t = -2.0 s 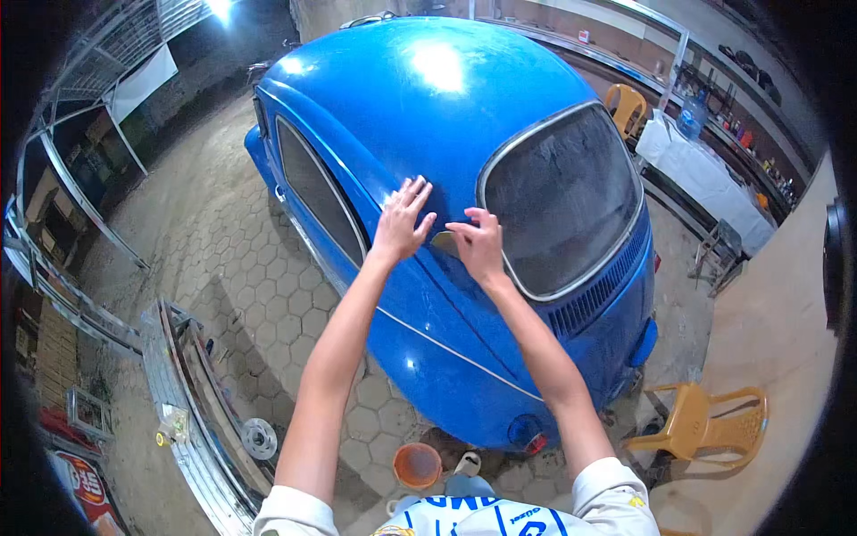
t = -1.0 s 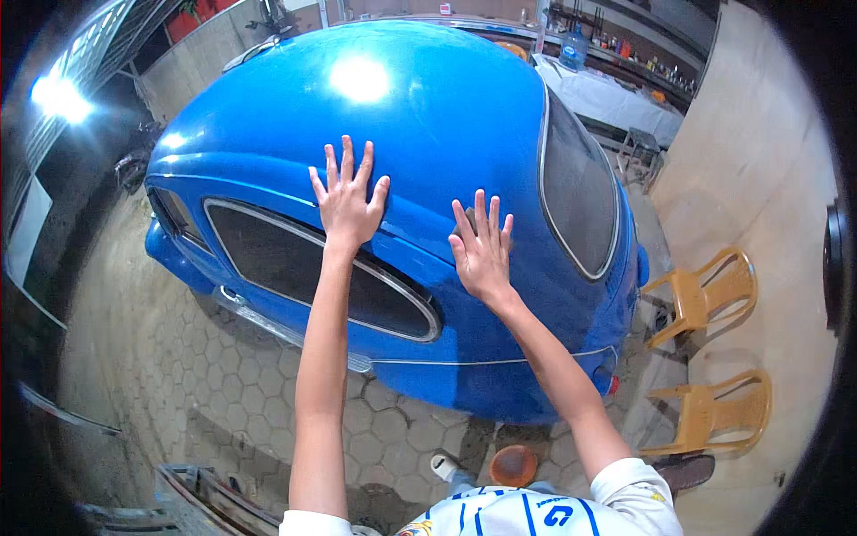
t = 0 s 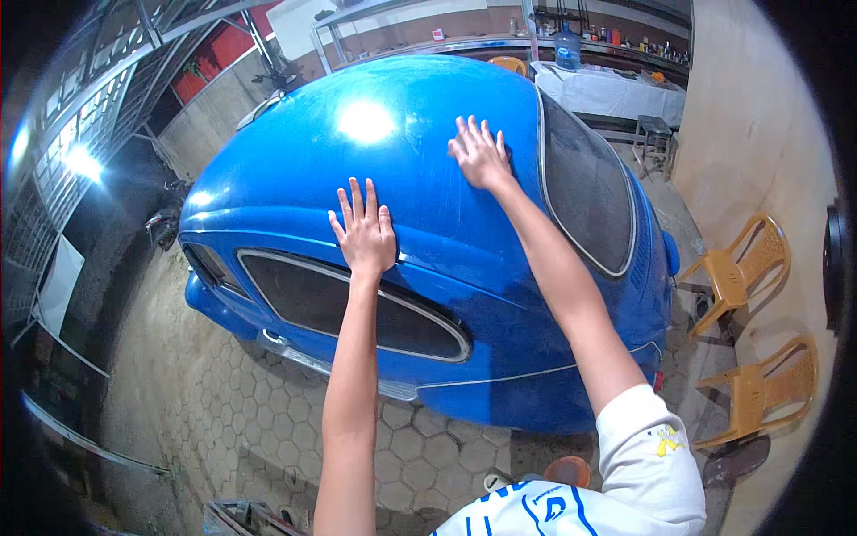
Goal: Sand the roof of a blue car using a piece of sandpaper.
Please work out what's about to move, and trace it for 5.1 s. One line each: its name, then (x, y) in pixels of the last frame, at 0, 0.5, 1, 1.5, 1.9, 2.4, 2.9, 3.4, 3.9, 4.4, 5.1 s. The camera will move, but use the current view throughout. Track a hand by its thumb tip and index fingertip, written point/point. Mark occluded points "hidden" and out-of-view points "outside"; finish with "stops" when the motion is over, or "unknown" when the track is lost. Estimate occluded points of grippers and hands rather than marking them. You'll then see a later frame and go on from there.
small gray piece of sandpaper: hidden hidden hidden hidden (486, 232) (455, 160) (418, 222) (346, 204) (348, 151) (370, 155) (396, 174)
left hand: (381, 208)/(366, 178) (430, 207)/(422, 174) (431, 207)/(418, 174) (402, 216)/(375, 185) (363, 211)/(342, 181) (365, 212)/(346, 175) (331, 202)/(324, 172) (321, 197)/(309, 172) (319, 196)/(311, 171) (317, 197)/(311, 173) (397, 164)/(383, 138)
right hand: (450, 142)/(459, 120) (476, 209)/(482, 174) (481, 195)/(490, 164) (492, 141)/(497, 123) (457, 247)/(452, 209) (412, 161)/(419, 132) (395, 236)/(392, 197) (358, 230)/(346, 200) (352, 164)/(353, 141) (365, 153)/(379, 127) (437, 179)/(443, 150)

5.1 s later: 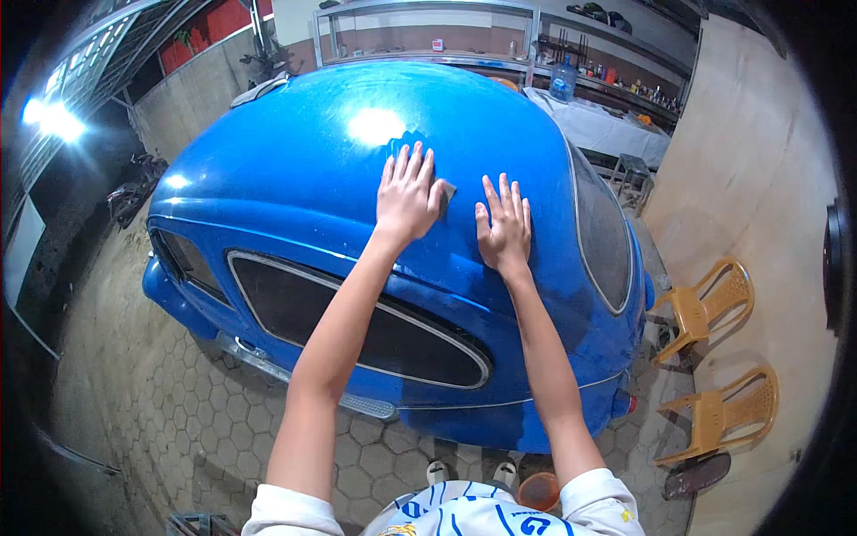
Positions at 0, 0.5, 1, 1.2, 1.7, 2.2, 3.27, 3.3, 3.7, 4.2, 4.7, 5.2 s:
small gray piece of sandpaper: (437, 193) (401, 199) (399, 185) (401, 200) (376, 165) (405, 130) (518, 154) (518, 154) (508, 157) (514, 150) (527, 162) (525, 167)
left hand: (439, 182)/(424, 150) (405, 204)/(389, 169) (417, 199)/(398, 164) (416, 220)/(406, 178) (349, 175)/(344, 158) (338, 182)/(324, 156) (458, 202)/(444, 166) (469, 206)/(456, 168) unknown
right hand: (480, 206)/(488, 177) (478, 207)/(485, 178) (479, 205)/(485, 176) (477, 202)/(484, 172) (365, 199)/(365, 164) (372, 145)/(387, 121) (483, 196)/(498, 166) (480, 189)/(494, 159) (494, 179)/(491, 156) (503, 158)/(503, 139) (527, 157)/(522, 137) (511, 175)/(506, 162)

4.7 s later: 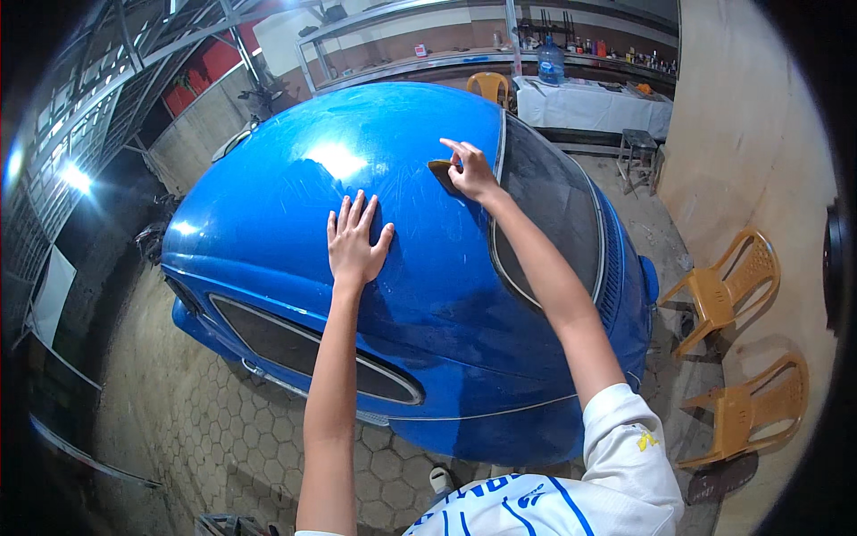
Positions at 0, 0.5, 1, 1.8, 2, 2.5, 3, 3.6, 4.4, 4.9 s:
small gray piece of sandpaper: (443, 174) (437, 182) (448, 180) (480, 184) (465, 177) (456, 196) (457, 183) (458, 185) (435, 231) (482, 177)
right hand: (450, 166)/(440, 147) (428, 191)/(426, 178) (446, 173)/(442, 160) (470, 175)/(476, 167) (459, 180)/(468, 168) (452, 205)/(456, 189) (459, 184)/(456, 176) (459, 186)/(461, 184) (431, 231)/(433, 221) (482, 181)/(479, 170)

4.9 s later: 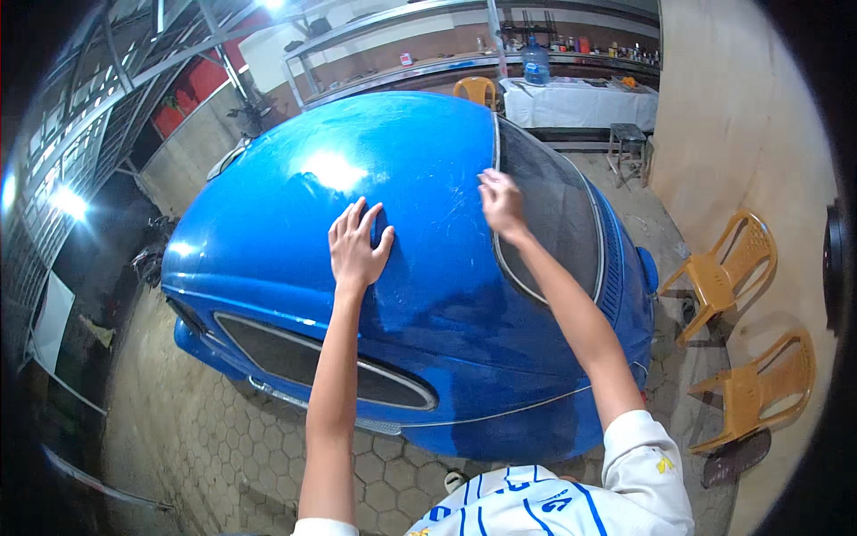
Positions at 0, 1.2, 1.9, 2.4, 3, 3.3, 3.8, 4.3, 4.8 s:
small gray piece of sandpaper: (483, 180) (475, 153) hidden hidden hidden (437, 155) (425, 159) (413, 164) (410, 156)
left hand: (390, 228)/(377, 204) (396, 224)/(382, 199) (342, 229)/(321, 204) (356, 227)/(341, 198) unknown
right hand: (484, 184)/(480, 173) (475, 154)/(474, 146) (436, 194)/(431, 176) (442, 167)/(438, 157) (387, 217)/(379, 200) (435, 158)/(433, 149) (423, 162)/(421, 156) (376, 186)/(387, 169) (414, 159)/(417, 158)

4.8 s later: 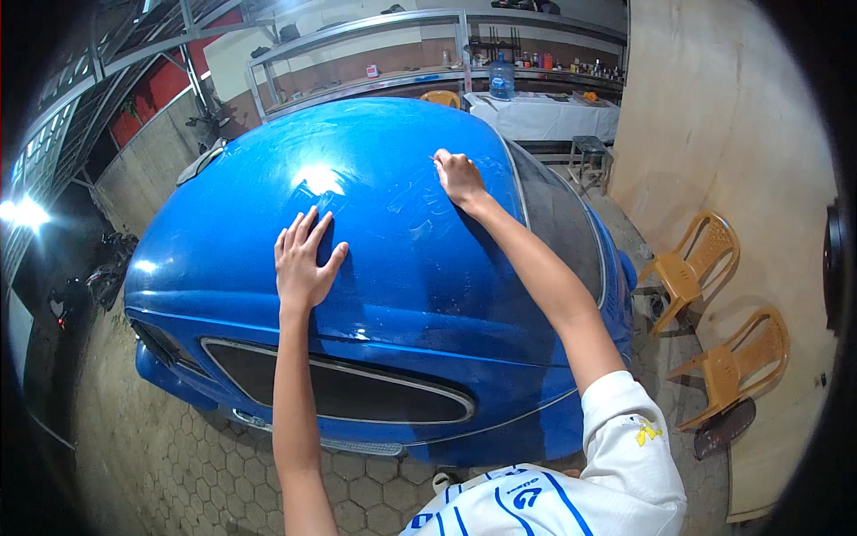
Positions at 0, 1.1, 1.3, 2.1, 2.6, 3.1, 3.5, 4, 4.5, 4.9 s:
small gray piece of sandpaper: (437, 159) (459, 190) (465, 189) (461, 184) (469, 180) (487, 168) (479, 199) (493, 237) (497, 256) (510, 268)
left hand: (345, 245)/(327, 213) (347, 244)/(319, 218) (348, 244)/(321, 218) (341, 242)/(316, 221) (339, 240)/(315, 220) (346, 241)/(325, 219) (352, 254)/(319, 227) (372, 262)/(341, 231) (370, 256)/(339, 227) unknown
right hand: (435, 164)/(437, 163) (456, 195)/(451, 188) (460, 193)/(454, 179) (459, 189)/(454, 175) (480, 187)/(460, 175) (496, 172)/(476, 161) (491, 212)/(468, 200) (505, 255)/(484, 238) (505, 275)/(489, 257) (508, 274)/(496, 263)

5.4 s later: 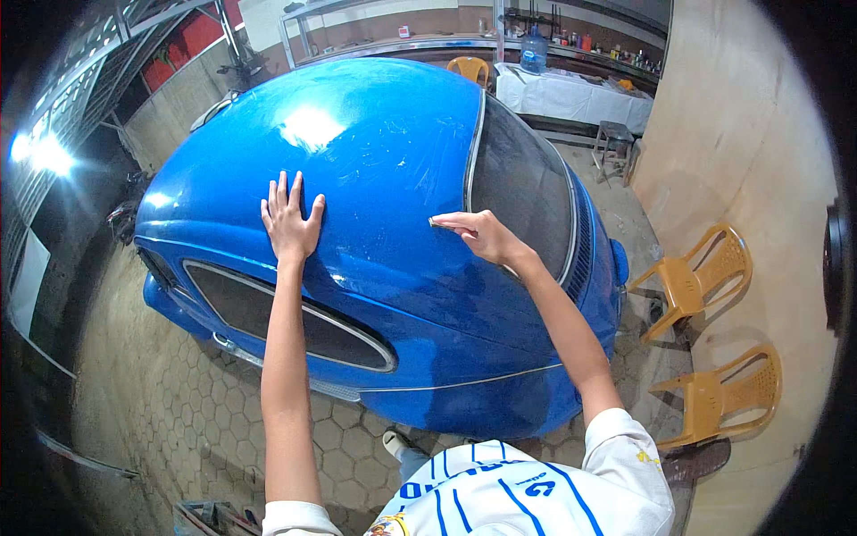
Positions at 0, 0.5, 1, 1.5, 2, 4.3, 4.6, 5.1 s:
small gray piece of sandpaper: (437, 222) (435, 224) (432, 224) (447, 230) (464, 222) (484, 128) (416, 169) (414, 162)
right hand: (464, 234)/(436, 218) (445, 235)/(432, 224) (436, 232)/(433, 231) (442, 229)/(445, 228) (472, 209)/(474, 202) (476, 140)/(478, 134) (424, 183)/(415, 172) (429, 180)/(413, 165)

